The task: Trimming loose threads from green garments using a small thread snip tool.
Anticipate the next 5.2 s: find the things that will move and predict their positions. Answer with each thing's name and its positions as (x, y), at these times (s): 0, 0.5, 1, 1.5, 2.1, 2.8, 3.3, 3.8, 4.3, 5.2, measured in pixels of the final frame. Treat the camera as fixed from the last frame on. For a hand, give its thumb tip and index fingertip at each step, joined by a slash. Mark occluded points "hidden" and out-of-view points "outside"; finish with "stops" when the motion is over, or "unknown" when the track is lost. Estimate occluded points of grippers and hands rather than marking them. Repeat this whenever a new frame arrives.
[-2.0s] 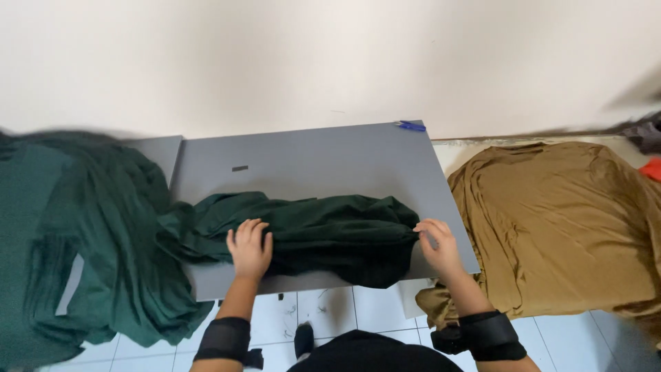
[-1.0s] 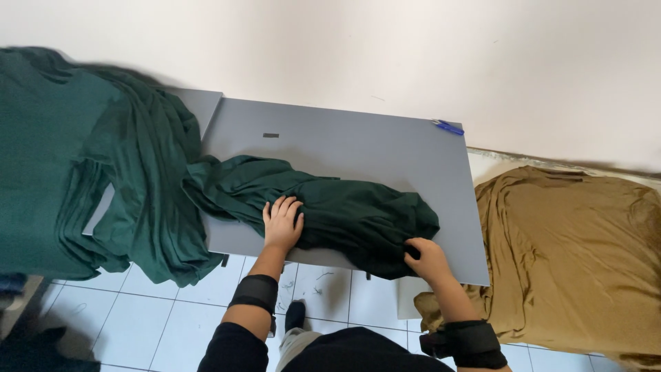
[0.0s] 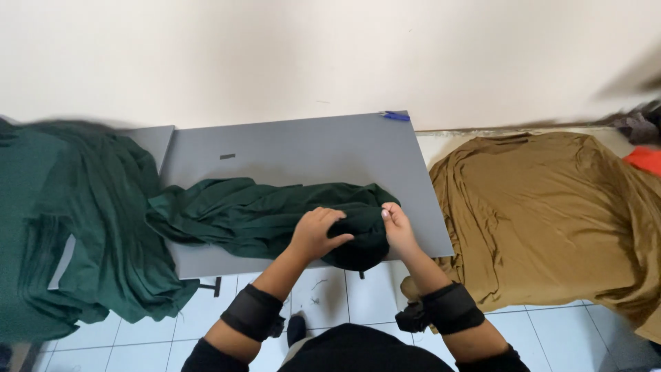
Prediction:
dark green garment: (281, 219) (291, 212) (287, 209) (281, 209) (289, 214) (276, 221) (289, 233) (286, 223) (287, 229) (296, 227)
left hand: (344, 231)/(337, 218) (340, 210)/(340, 206) (343, 194)/(344, 195) (333, 176)/(333, 176) (326, 224)/(324, 209) (279, 227)/(282, 203) (275, 241)/(280, 218) (353, 256)/(355, 216) (365, 235)/(361, 213) (366, 213)/(364, 214)
right hand: (383, 212)/(380, 209) (386, 224)/(392, 215) (389, 215)/(391, 213) (388, 227)/(385, 224) (380, 230)/(380, 227) (405, 197)/(405, 197) (432, 228)/(435, 223) (411, 229)/(417, 226) (434, 222)/(434, 223) (420, 256)/(418, 256)

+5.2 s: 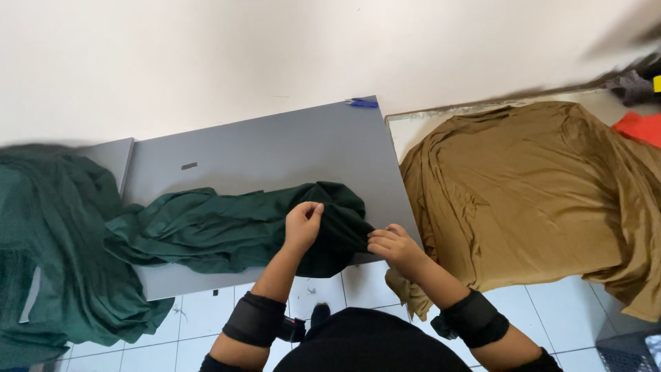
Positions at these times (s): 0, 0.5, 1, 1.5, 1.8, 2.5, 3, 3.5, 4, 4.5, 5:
left hand: (323, 208)/(322, 209) (342, 265)/(338, 226) (342, 270)/(334, 223) (319, 239)/(323, 223) (306, 235)/(309, 221) (309, 237)/(311, 224) (310, 235)/(313, 222) (369, 256)/(368, 245) (350, 249)/(348, 227) (344, 258)/(341, 233) (317, 235)/(318, 230)
right hand: (376, 249)/(373, 249) (364, 247)/(359, 242) (352, 253)/(350, 242) (393, 247)/(394, 246) (422, 241)/(424, 241) (403, 228)/(395, 226) (403, 245)/(406, 244) (387, 245)/(388, 226) (385, 247)/(382, 242) (373, 244)/(372, 241) (373, 243)/(367, 240)

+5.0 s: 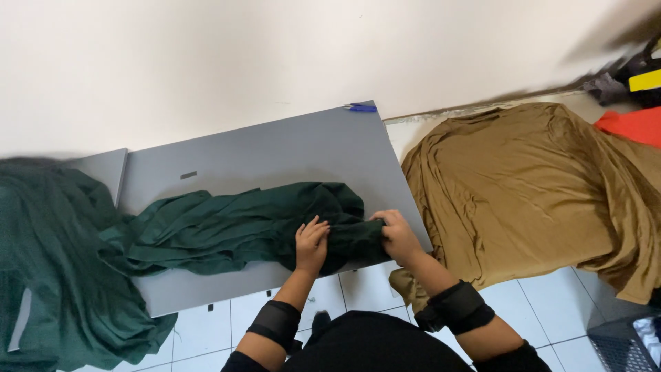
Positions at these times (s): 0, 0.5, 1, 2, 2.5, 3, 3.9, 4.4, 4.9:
dark green garment: (246, 227) (238, 216) (248, 222) (267, 222) (267, 227) (269, 233) (267, 235) (267, 232) (263, 225)
left hand: (326, 232)/(327, 227) (310, 222)/(310, 215) (370, 258)/(372, 230) (374, 246)/(373, 222) (388, 238)/(389, 233) (408, 252)/(397, 220) (410, 255)/(396, 218) (410, 256)/(397, 219) (392, 249)/(408, 228)
right hand: (385, 234)/(378, 231) (400, 252)/(398, 249) (391, 249)/(387, 240) (422, 246)/(424, 234) (421, 242)/(426, 242) (426, 241)/(425, 237) (445, 235)/(452, 216) (472, 222)/(465, 222) (524, 209)/(544, 189)

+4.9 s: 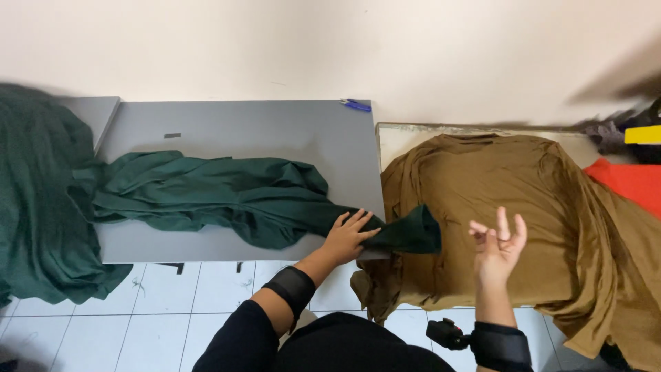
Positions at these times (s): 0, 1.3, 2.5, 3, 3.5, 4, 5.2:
dark green garment: (238, 196) (220, 220) (219, 208) (213, 211) (207, 204) (210, 202) (230, 205)
blue thread snips: (356, 105) (356, 105) (341, 176) (352, 188) (317, 182) (312, 177) (352, 130)
left hand: (358, 246)/(378, 228) (316, 199)/(319, 201) (314, 173)/(312, 172) (311, 192)/(312, 193) (307, 171)/(306, 170) (305, 167)/(304, 167) (192, 302)/(204, 301)
right hand: (489, 231)/(510, 216) (389, 133)/(385, 130) (345, 185)/(341, 176) (354, 197)/(352, 187) (322, 190)/(321, 181) (315, 184)/(314, 178) (345, 159)/(347, 145)

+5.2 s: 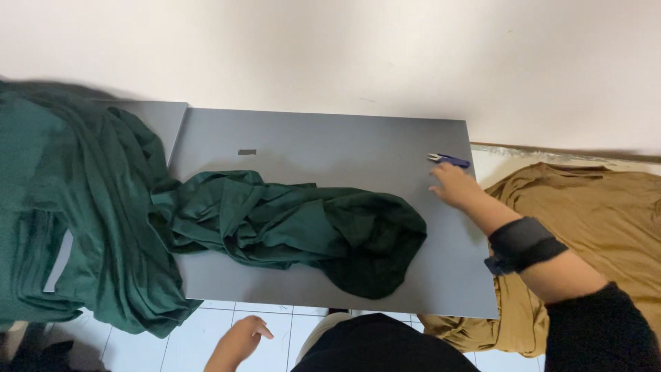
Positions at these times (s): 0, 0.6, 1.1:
dark green garment: (294, 227) (286, 230) (319, 242)
left hand: (254, 334)/(266, 333) (251, 236)/(258, 220) (269, 227)/(269, 219)
right hand: (430, 192)/(433, 174) (421, 261)/(423, 257) (412, 302)/(419, 250)

